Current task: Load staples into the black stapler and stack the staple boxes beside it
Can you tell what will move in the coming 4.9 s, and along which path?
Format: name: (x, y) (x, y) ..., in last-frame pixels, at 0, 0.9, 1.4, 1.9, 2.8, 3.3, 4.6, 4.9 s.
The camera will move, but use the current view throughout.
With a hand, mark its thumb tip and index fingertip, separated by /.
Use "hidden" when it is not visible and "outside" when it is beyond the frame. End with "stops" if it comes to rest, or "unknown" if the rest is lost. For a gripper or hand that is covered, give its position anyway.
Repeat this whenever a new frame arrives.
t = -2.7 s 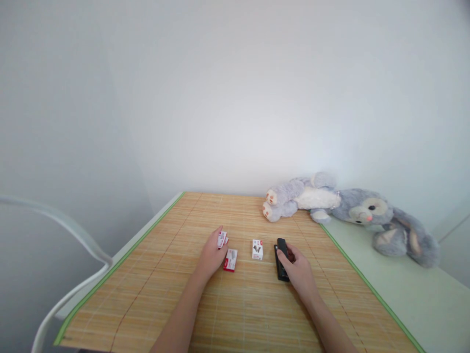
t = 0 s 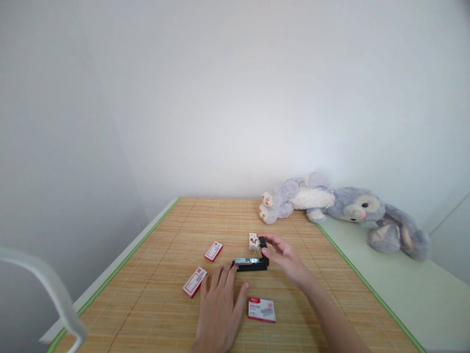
black stapler: (251, 263) (263, 262) (263, 262) (263, 262) (263, 262) (263, 262) (254, 264) (248, 262)
red and white staple box with sliding tray: (261, 310) (259, 297) (258, 293) (248, 291) (241, 294) (249, 289) stops
left hand: (244, 286)/(241, 267) (255, 309)/(256, 295) (243, 307)/(242, 282) (249, 305)/(241, 270) (238, 306)/(241, 290) (239, 305)/(242, 288) (250, 286)/(249, 272) (249, 289)/(250, 274)
right hand: (265, 249)/(262, 238) (267, 289)/(274, 308) (267, 280)/(271, 283) (247, 267)/(245, 263) (247, 293)/(242, 297) (257, 296)/(253, 287) (268, 256)/(266, 248) (247, 267)/(245, 259)

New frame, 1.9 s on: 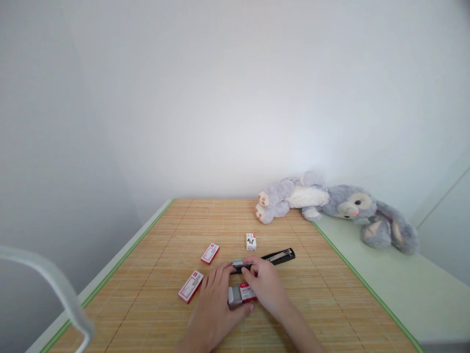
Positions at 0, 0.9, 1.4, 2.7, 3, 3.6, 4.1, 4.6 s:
black stapler: (261, 261) (261, 261) (261, 261) (252, 265) (246, 264) (256, 266) (259, 267) (264, 263)
red and white staple box with sliding tray: (246, 293) (239, 296) (247, 291) (249, 294) (249, 294) (223, 299) (199, 288) (221, 276)
left hand: (247, 307)/(238, 272) (236, 309)/(239, 293) (238, 308)/(240, 291) (248, 288)/(247, 273) (247, 291)/(248, 276) (227, 301)/(222, 293) (201, 288)/(198, 265) (222, 277)/(225, 251)
right hand: (245, 269)/(243, 265) (245, 296)/(240, 300) (255, 298)/(251, 289) (265, 256)/(263, 248) (245, 268)/(243, 260) (256, 269)/(253, 260) (260, 270)/(257, 262) (265, 265)/(263, 258)

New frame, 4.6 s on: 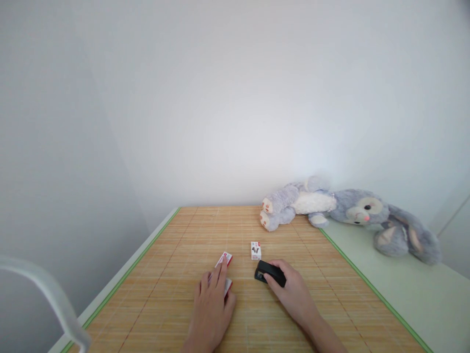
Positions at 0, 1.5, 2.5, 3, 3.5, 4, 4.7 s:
black stapler: (269, 274) (243, 290) (196, 273) stops
small white staple box: (256, 251) (233, 265) (190, 260) stops
red and white staple box: (223, 261) (223, 263) (181, 260) stops
red and white staple box with sliding tray: (225, 287) (232, 283) hidden hidden hidden hidden (181, 282)
left hand: (227, 288)/(229, 261) (228, 290)/(234, 268) (183, 278)/(191, 262) (183, 276)/(190, 261) (183, 276)/(191, 261) (183, 276)/(190, 260) (253, 278)/(249, 258)
right hand: (271, 276)/(269, 267) (250, 322)/(239, 288) (197, 300)/(200, 275) (195, 298)/(200, 275) (194, 299)/(199, 275) (195, 298)/(200, 270) (265, 278)/(267, 255)

